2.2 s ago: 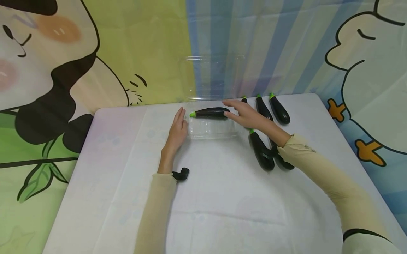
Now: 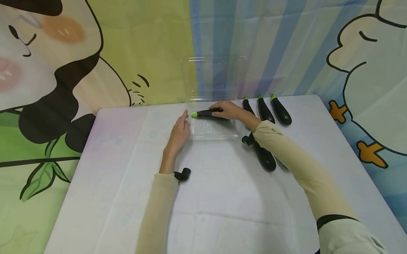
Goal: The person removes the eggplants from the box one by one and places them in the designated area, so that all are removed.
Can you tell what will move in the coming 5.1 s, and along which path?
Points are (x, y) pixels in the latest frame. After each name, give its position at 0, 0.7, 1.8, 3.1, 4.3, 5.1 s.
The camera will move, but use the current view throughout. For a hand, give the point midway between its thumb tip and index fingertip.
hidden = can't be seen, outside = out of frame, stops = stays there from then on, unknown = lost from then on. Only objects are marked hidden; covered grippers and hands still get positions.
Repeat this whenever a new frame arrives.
dark purple eggplant with green stem: (213, 114) (213, 115) (217, 114) (254, 117) (302, 133) (311, 136)
right hand: (209, 112) (210, 113) (214, 113) (255, 115) (304, 130) (316, 132)

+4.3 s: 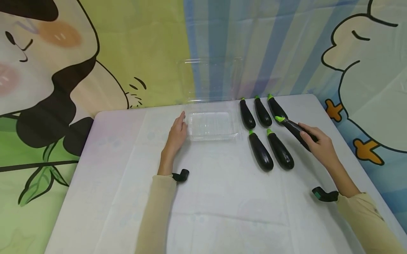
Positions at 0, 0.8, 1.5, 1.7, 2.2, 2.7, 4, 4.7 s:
dark purple eggplant with green stem: (298, 132) (307, 135) (306, 136) (307, 135) (306, 135) (306, 137) (298, 142) hidden
right hand: (300, 129) (312, 131) (308, 133) (308, 134) (305, 134) (307, 135) (298, 142) unknown

